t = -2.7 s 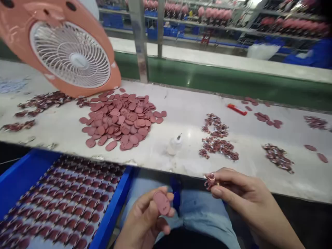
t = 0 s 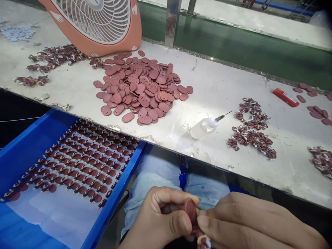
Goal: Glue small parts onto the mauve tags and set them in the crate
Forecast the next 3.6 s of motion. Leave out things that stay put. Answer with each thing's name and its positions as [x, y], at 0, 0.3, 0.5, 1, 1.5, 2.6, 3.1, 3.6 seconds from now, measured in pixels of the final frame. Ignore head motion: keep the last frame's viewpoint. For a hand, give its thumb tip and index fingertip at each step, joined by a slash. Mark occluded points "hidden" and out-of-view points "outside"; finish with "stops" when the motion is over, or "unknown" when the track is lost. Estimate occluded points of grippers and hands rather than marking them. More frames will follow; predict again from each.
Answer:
mauve oval tag: [191, 213] [188, 205] [185, 203] [176, 199] [165, 172] [45, 200] [50, 198] outside
small brown and white figurine part: hidden hidden [193, 217] [182, 208] [161, 184] [31, 204] [38, 199] outside
left hand: [193, 217]/[195, 203] [189, 204]/[194, 197] [183, 200]/[192, 195] [173, 190]/[189, 196] [151, 184]/[155, 175] [50, 198]/[46, 201] [55, 194]/[49, 197] [123, 141]/[114, 121]

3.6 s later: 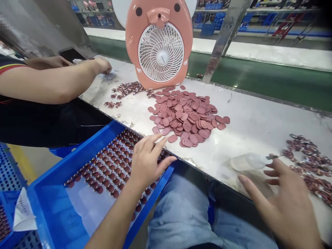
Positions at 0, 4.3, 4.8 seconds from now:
clear glue bottle with needle tip: [247, 163] [259, 169] [244, 157]
right hand: [242, 178]/[260, 167] [247, 176]/[244, 154] [273, 173]/[289, 178]

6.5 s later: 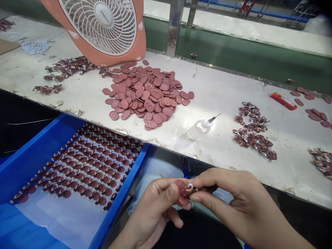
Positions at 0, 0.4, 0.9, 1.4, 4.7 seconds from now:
mauve oval tag: [182, 192] [180, 192] [180, 189] [178, 188] [135, 187]
small brown and white figurine part: [189, 190] [187, 193] [184, 196] [182, 195] [135, 198]
left hand: [179, 183]/[187, 194] [178, 182]/[186, 194] [179, 181]/[186, 187] [178, 179]/[186, 184] [132, 179]/[154, 179]
right hand: [193, 194]/[190, 195] [194, 196]/[188, 198] [193, 197]/[184, 199] [191, 197]/[183, 199] [190, 174]/[182, 167]

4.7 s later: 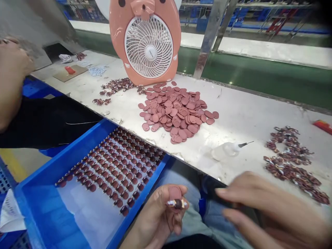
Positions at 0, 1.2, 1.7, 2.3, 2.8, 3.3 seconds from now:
mauve oval tag: [175, 194] [99, 199] [82, 196] [89, 193] stops
small brown and white figurine part: [177, 204] hidden [75, 198] [84, 190] stops
clear glue bottle with needle tip: [226, 151] [226, 151] [226, 151] [226, 151] [235, 153] [220, 184]
left hand: [167, 186]/[182, 191] [128, 187]/[130, 189] [94, 194]/[91, 196] [96, 185]/[91, 183] [184, 160]/[181, 141] [187, 183]/[193, 182]
right hand: [224, 195]/[216, 185] [165, 217]/[161, 214] unknown

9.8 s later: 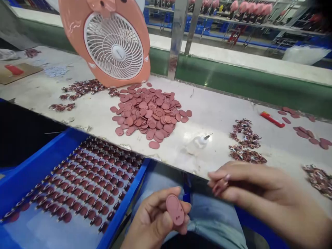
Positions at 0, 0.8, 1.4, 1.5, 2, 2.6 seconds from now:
mauve oval tag: [175, 210] [175, 222] [175, 220] [175, 219] [175, 228] [175, 216]
small brown and white figurine part: [220, 185] [185, 221] [184, 222] [183, 222] [187, 246] [185, 231]
left hand: [175, 211]/[177, 190] [174, 224]/[179, 207] [175, 217]/[180, 207] [175, 216]/[180, 207] [181, 238]/[178, 213] [179, 223]/[179, 205]
right hand: [224, 192]/[215, 183] [188, 233]/[179, 234] [189, 228]/[184, 243] [188, 226]/[181, 239] [191, 242]/[180, 240] [191, 233]/[177, 228]

